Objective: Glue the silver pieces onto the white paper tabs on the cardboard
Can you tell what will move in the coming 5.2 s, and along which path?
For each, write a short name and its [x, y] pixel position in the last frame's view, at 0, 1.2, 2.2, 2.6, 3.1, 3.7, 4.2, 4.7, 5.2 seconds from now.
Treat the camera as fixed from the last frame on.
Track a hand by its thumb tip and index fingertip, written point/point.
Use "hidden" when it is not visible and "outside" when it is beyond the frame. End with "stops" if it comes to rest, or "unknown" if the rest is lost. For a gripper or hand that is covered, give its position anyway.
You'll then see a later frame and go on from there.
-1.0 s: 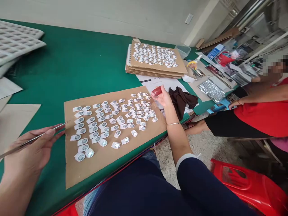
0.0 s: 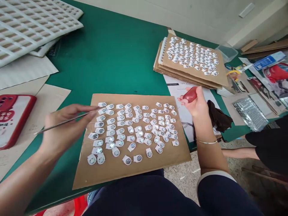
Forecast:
red glue squeeze bottle: [190, 95] [162, 74] [158, 75] [150, 79] [149, 88] [149, 91] [145, 91] [142, 93] [142, 93]
metal tweezers: [70, 121] [126, 110] [128, 113] [129, 118] hidden hidden hidden hidden hidden
left hand: [98, 113]/[97, 109] [131, 109]/[133, 110] [134, 110]/[136, 113] [133, 113]/[136, 116] [134, 124]/[135, 122] [135, 124]/[136, 122] [133, 118]/[136, 118] stops
right hand: [199, 86]/[187, 90] [171, 58]/[157, 70] [171, 59]/[154, 71] [159, 64]/[148, 77] [146, 81]/[146, 88] [146, 86]/[146, 91] [137, 91]/[140, 93] [134, 95]/[137, 96] [134, 95]/[138, 96]

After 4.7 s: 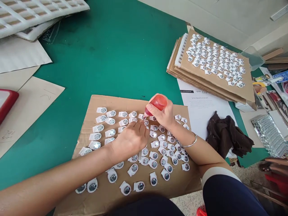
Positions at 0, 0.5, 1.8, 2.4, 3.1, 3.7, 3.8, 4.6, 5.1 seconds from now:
red glue squeeze bottle: [156, 104] [156, 104] [156, 104] [157, 103] [159, 102] [159, 102] [160, 102] [175, 106] [171, 115]
left hand: [142, 131]/[143, 131] [142, 131]/[143, 131] [142, 132]/[144, 130] [141, 131]/[144, 130] [140, 130]/[142, 132] [140, 129]/[143, 131] [139, 129]/[143, 131] [140, 121]/[143, 124] [141, 122]/[144, 124]
right hand: [145, 106]/[149, 105] [145, 106]/[149, 106] [147, 104]/[149, 107] [147, 103]/[150, 106] [148, 102]/[154, 107] [147, 104]/[157, 106] [147, 104]/[157, 106] [168, 108]/[168, 103] [162, 115]/[165, 113]

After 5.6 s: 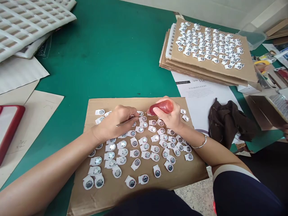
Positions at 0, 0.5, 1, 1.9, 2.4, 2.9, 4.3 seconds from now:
red glue squeeze bottle: [162, 107] [161, 111] [161, 111] [161, 111] [161, 111] [160, 112] [159, 84]
metal tweezers: [127, 120] [128, 120] [127, 120] [127, 119] [127, 119] [126, 118] [114, 112]
left hand: [135, 120]/[140, 121] [136, 119]/[140, 121] [136, 119]/[139, 121] [137, 118]/[140, 120] [137, 118]/[139, 120] [137, 117]/[139, 119] [126, 109]/[126, 108]
right hand: [153, 109]/[157, 108] [152, 115]/[156, 109] [151, 114]/[156, 109] [152, 113]/[156, 109] [151, 114]/[155, 109] [150, 115]/[154, 109] [159, 76]/[155, 82]

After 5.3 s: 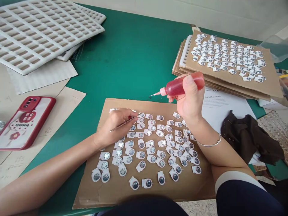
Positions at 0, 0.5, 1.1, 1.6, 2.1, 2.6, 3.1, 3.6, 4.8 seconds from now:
red glue squeeze bottle: [182, 85] [173, 90] [156, 103] [153, 106] [153, 106] [153, 107] [153, 105] [155, 104] [166, 99]
metal tweezers: [124, 123] [127, 126] hidden hidden hidden hidden hidden hidden [130, 122]
left hand: [137, 119]/[139, 118] [138, 121]/[140, 123] [135, 127]/[139, 130] [137, 127]/[139, 129] [136, 126]/[139, 129] [136, 127]/[139, 129] [137, 127]/[138, 130] [137, 128]/[139, 130] [136, 120]/[136, 125]
right hand: [185, 76]/[178, 83] [171, 84]/[168, 88] [147, 106]/[151, 102] [144, 109]/[148, 106] [144, 109]/[148, 106] [144, 109]/[148, 105] [145, 108]/[149, 104] [145, 107]/[150, 103] [154, 105]/[160, 94]

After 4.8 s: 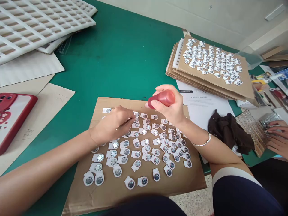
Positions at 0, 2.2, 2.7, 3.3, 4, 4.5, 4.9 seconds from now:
red glue squeeze bottle: [162, 99] [155, 119] [156, 118] [156, 118] [155, 118] stops
metal tweezers: [126, 122] [122, 122] [121, 121] [121, 120] [122, 117] stops
right hand: [150, 104]/[156, 94] [147, 124]/[150, 114] [148, 123]/[150, 113] [148, 121]/[151, 112] [147, 122]/[149, 113] [146, 124]/[147, 114] [145, 125]/[147, 114]

